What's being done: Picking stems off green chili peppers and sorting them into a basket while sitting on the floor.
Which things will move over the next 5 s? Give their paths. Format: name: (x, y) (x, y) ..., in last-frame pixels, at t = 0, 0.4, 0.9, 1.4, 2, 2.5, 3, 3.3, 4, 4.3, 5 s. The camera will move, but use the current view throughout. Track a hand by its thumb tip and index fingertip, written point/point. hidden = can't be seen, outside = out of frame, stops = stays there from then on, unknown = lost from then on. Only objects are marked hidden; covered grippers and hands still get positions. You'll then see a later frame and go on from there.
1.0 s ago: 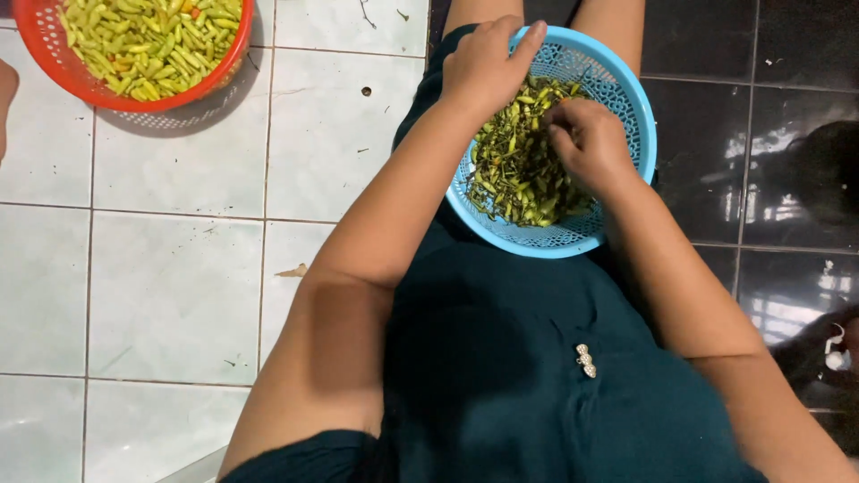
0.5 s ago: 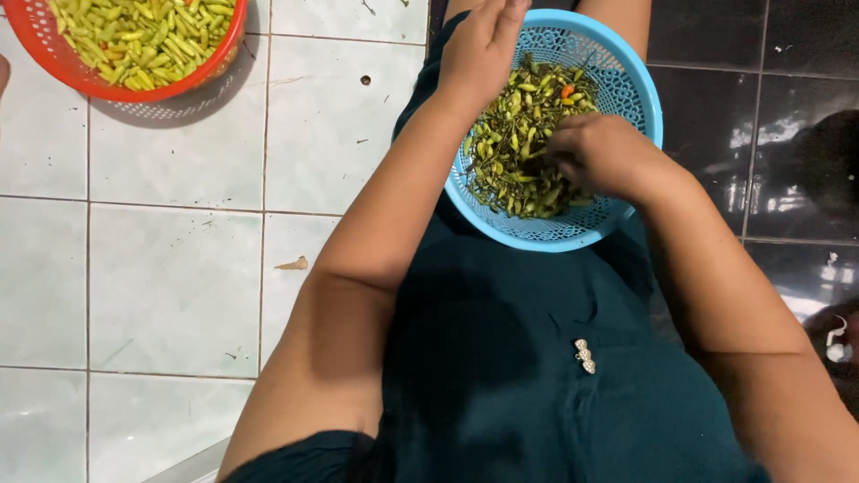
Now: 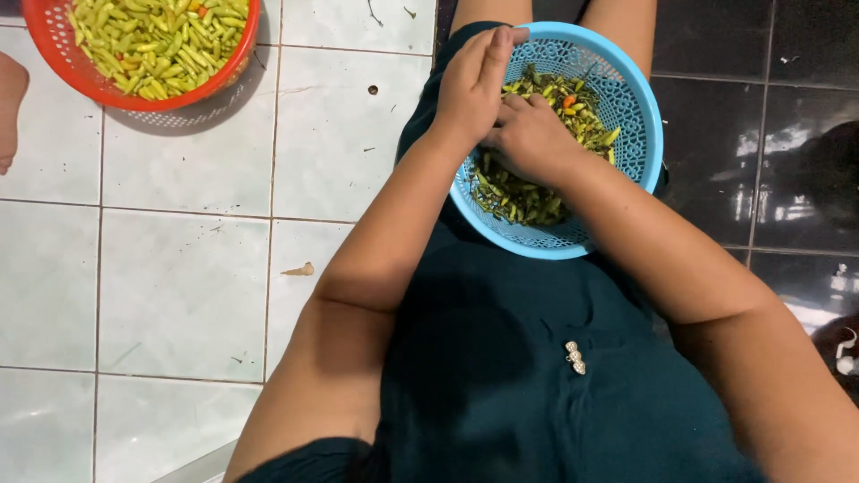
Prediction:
small green chili pepper: hidden hidden (530, 92) (495, 75) (494, 94) (493, 95) (492, 97) (485, 100) hidden hidden hidden
small green chili pepper: hidden hidden hidden hidden (534, 99) (533, 94) (528, 91) (513, 58) hidden hidden hidden
small green chili pepper: hidden hidden hidden hidden hidden hidden hidden hidden (508, 88) (515, 91) (490, 106)
left hand: (503, 42)/(526, 31) (478, 57)/(517, 51) (525, 85)/(529, 82) (486, 68)/(504, 73) (535, 88)/(530, 88) (529, 86)/(520, 101) (532, 90)/(517, 106) (512, 55)/(506, 71) (499, 81)/(512, 83) (510, 100)/(508, 93) (499, 103)/(496, 102)
right hand: (490, 145)/(477, 140) (502, 168)/(495, 148) (535, 95)/(544, 92) (486, 139)/(497, 143) (536, 87)/(539, 87) (540, 86)/(546, 88) (569, 59)/(580, 79) (493, 126)/(487, 107) (500, 106)/(506, 100) (517, 94)/(521, 88) (520, 79)/(529, 86)

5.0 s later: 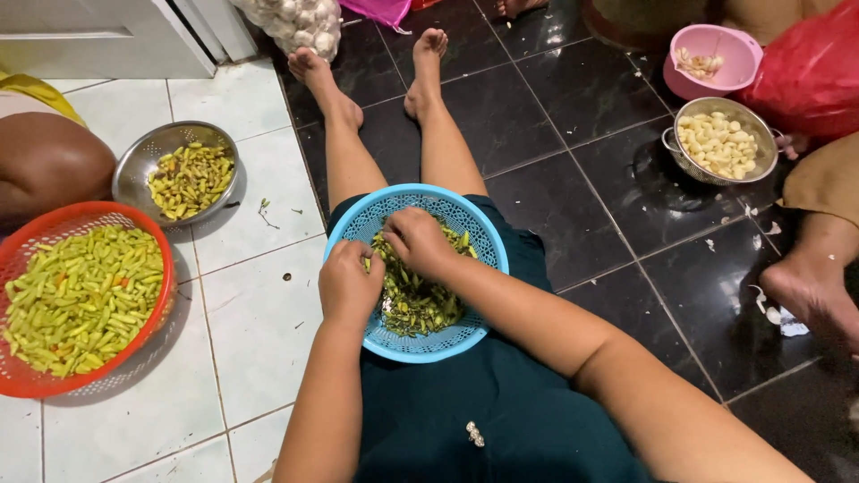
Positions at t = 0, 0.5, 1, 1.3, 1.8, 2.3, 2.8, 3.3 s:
small green chili pepper: (366, 263) (321, 234) (329, 246) (331, 246) (340, 253) hidden hidden hidden
slender green chili pepper: hidden hidden hidden hidden (377, 245) (375, 244) (374, 242) (353, 241)
left hand: (372, 258)/(370, 258) (324, 236)/(318, 239) (337, 243)/(340, 229) (340, 244)/(345, 231) (360, 239)/(362, 232) (378, 246)/(377, 242) (374, 245)/(371, 247) (348, 245)/(358, 242)
right hand: (382, 234)/(391, 235) (380, 267)/(379, 259) (371, 268)/(373, 265) (378, 268)/(370, 266) (385, 250)/(384, 235) (387, 232)/(388, 227) (388, 233)/(397, 234) (384, 256)/(392, 258)

